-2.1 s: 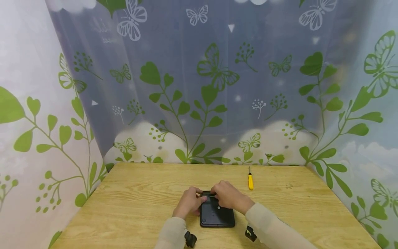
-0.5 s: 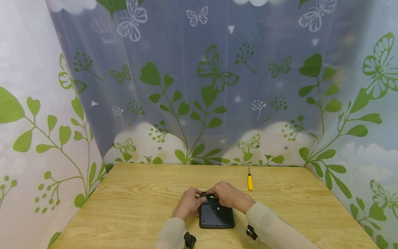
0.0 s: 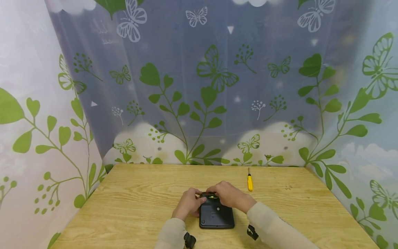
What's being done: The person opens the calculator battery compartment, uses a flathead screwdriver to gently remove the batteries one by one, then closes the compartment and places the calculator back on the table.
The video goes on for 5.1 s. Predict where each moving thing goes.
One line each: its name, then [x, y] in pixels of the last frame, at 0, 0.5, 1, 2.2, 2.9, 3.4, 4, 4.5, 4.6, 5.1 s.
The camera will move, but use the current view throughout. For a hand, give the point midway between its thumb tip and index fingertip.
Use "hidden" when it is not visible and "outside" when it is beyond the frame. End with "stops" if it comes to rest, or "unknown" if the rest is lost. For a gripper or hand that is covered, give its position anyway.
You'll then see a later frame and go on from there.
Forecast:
small black battery cover: [210, 194] [211, 194] [211, 194] [213, 193] [217, 192] [221, 190] [225, 190] [229, 187] [230, 186] [234, 186]
right hand: [210, 190] [211, 189] [211, 191] [213, 189] [216, 188] [220, 186] [223, 185] [226, 184] [227, 184] [230, 184]

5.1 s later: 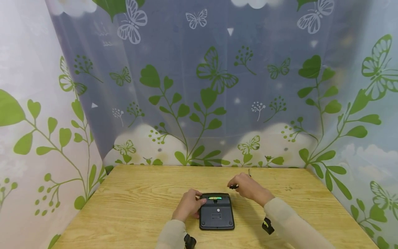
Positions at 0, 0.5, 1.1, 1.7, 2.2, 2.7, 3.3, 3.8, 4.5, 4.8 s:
small black battery cover: [234, 187] [238, 186] [242, 185] [248, 186] [252, 185] [257, 186] [262, 187] [269, 187] [274, 187] [276, 188]
right hand: [230, 185] [233, 185] [238, 183] [243, 183] [248, 182] [254, 183] [259, 183] [265, 184] [269, 184] [270, 185]

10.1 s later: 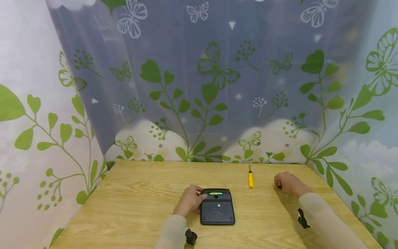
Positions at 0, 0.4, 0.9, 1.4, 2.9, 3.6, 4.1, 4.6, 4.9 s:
small black battery cover: [280, 187] hidden hidden hidden [289, 189] stops
right hand: [276, 183] [272, 182] [265, 176] [258, 173] [248, 174] [246, 175] [250, 178] [249, 177] [245, 177]

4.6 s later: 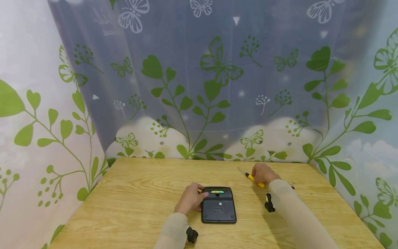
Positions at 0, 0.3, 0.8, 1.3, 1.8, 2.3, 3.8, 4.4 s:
yellow-handled screwdriver: [252, 178] [252, 178] [250, 178] [250, 179] [251, 181] [249, 182] [240, 181] [236, 181]
right hand: [251, 176] [247, 175] [247, 175] [248, 176] [250, 178] [246, 179] [237, 180] [233, 180]

